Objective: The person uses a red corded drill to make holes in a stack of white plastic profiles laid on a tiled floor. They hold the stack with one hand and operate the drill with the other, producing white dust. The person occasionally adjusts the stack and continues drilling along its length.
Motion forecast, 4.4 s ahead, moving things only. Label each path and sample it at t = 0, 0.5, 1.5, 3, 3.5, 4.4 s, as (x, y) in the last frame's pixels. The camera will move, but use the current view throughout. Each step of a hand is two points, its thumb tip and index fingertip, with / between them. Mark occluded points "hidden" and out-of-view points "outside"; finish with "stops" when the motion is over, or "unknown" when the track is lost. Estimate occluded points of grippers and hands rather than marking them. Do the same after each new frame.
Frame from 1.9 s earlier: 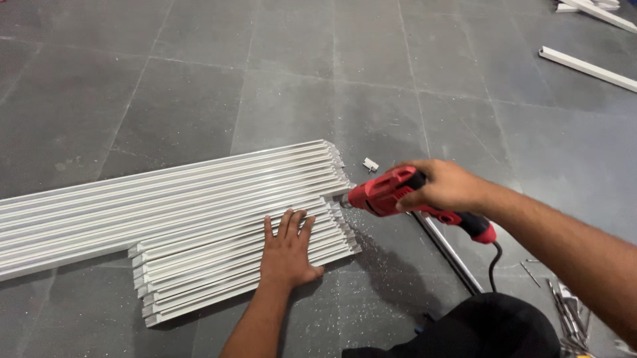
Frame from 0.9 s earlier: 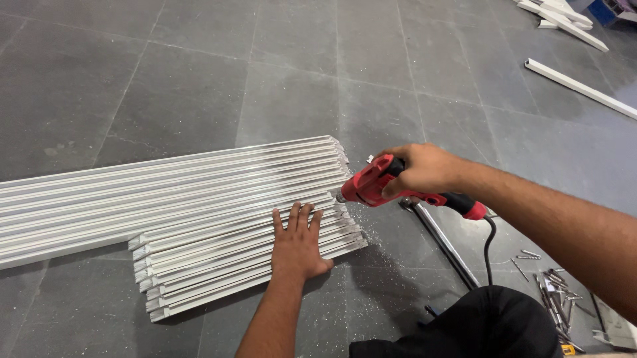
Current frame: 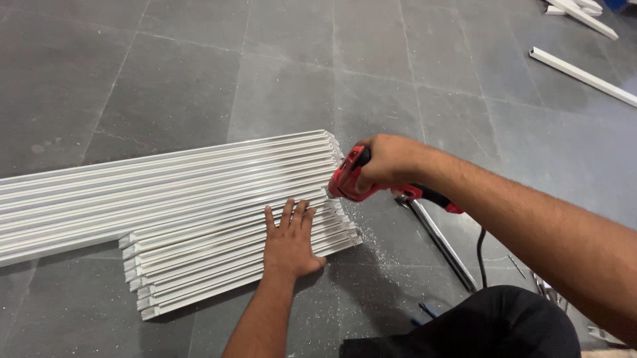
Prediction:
red corded drill: (356, 176) (347, 180) (389, 171) (456, 197) (436, 189) (414, 192)
right hand: (368, 189)/(359, 172) (369, 192)/(353, 174) (395, 175)/(384, 165) (487, 222)/(441, 195) (461, 195)/(422, 186) (426, 205)/(412, 182)

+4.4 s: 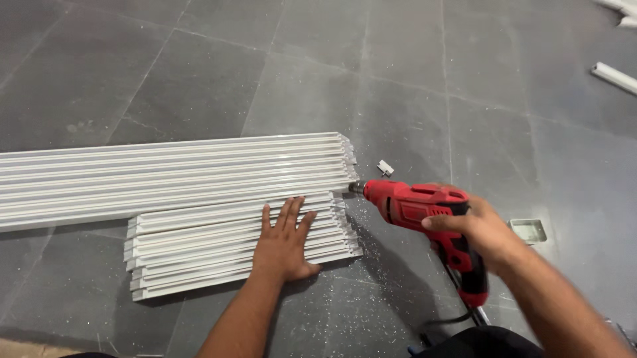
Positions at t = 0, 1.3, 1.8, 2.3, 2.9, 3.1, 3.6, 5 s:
red corded drill: (418, 208) (350, 163) (351, 167) (344, 170) (327, 171) (330, 175) (393, 173) (480, 272)
left hand: (318, 270)/(313, 211) (317, 266)/(313, 206) (316, 265)/(313, 206) (316, 265)/(313, 206) (311, 263)/(307, 204) (313, 264)/(309, 206) (311, 265)/(307, 207) (309, 286)/(296, 215)
right hand: (427, 224)/(420, 196) (348, 171)/(357, 162) (351, 177)/(357, 160) (358, 185)/(351, 163) (345, 182)/(342, 174) (341, 183)/(345, 175) (405, 180)/(399, 162) (502, 276)/(483, 271)

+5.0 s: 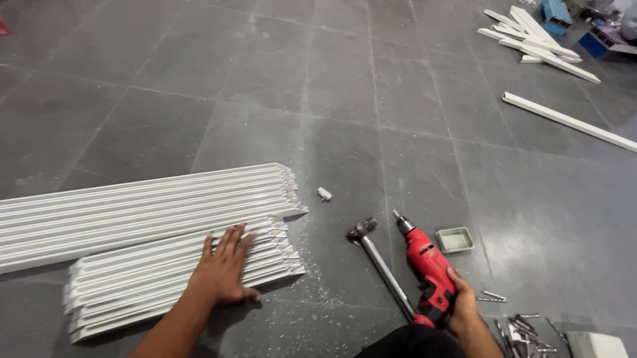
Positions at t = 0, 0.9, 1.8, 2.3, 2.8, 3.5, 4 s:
red corded drill: (431, 268) (446, 262) stops
stack of short white plastic profiles: (183, 277) (210, 267) (196, 259) (197, 268) (232, 288) (300, 244) (253, 220)
left hand: (265, 298)/(251, 233) (231, 305)/(209, 266) (232, 284)/(230, 302) (223, 284)/(210, 310) (251, 293)/(225, 322) (311, 249)/(273, 262) (267, 198)/(250, 189)
right hand: (450, 268)/(435, 268) (310, 280)/(325, 253) (222, 235)/(232, 216) (214, 250)/(234, 226) (242, 277)/(262, 247) (308, 231)/(328, 216) (239, 243)/(238, 246)

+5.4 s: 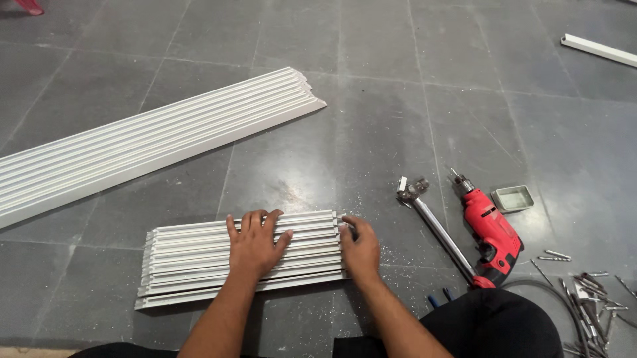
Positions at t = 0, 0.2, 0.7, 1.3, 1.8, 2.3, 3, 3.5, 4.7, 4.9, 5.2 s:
red corded drill: (492, 231) (492, 231) (492, 231) (492, 231) (492, 231) (476, 218) (489, 208) outside (377, 230) (380, 229) (375, 225)
left hand: (289, 231)/(276, 212) (289, 228)/(275, 211) (288, 229)/(274, 212) (287, 229)/(272, 211) (286, 224)/(272, 206) (286, 229)/(271, 201) (278, 250)/(260, 228) (320, 303)/(322, 241) (319, 257)/(324, 217) stops
right hand: (340, 229)/(346, 217) (336, 226)/(338, 221) (345, 219)/(347, 217) (369, 215)/(372, 211) (303, 274)/(311, 230) (498, 209)/(513, 216) (514, 204)/(494, 208) outside (389, 257)/(366, 206) (390, 256)/(372, 207) (377, 247)/(371, 204)

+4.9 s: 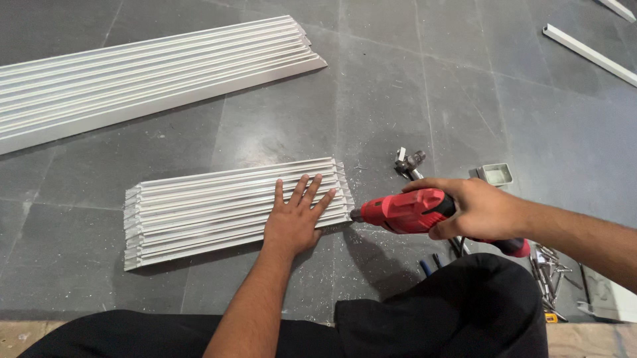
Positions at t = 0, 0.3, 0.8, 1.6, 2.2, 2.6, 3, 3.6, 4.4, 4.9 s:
red corded drill: (413, 212) (409, 207) (378, 200) (372, 209) (362, 210) (363, 214) (378, 202) (419, 194) (421, 199) (418, 202)
right hand: (429, 239)/(405, 189) (419, 231)/(405, 186) (375, 214)/(383, 187) (384, 232)/(379, 191) (378, 225)/(369, 198) (387, 228)/(363, 199) (396, 225)/(371, 184) (436, 216)/(399, 180) (445, 215)/(412, 185) (437, 205)/(412, 200)

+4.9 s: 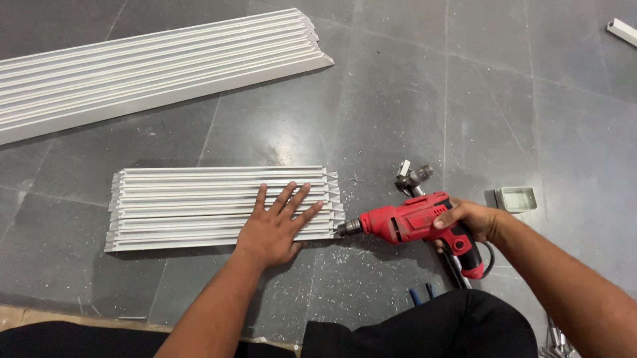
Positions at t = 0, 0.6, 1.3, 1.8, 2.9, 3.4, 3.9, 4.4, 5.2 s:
red corded drill: (416, 221) (427, 229) (396, 223) (395, 221) (362, 216) (348, 216) (339, 217) (379, 205) (412, 205)
right hand: (438, 226)/(415, 215) (447, 245)/(428, 216) (398, 253)/(391, 196) (397, 252)/(391, 195) (364, 243)/(368, 196) (362, 250)/(357, 199) (363, 247)/(345, 202) (393, 233)/(373, 185) (438, 223)/(413, 190)

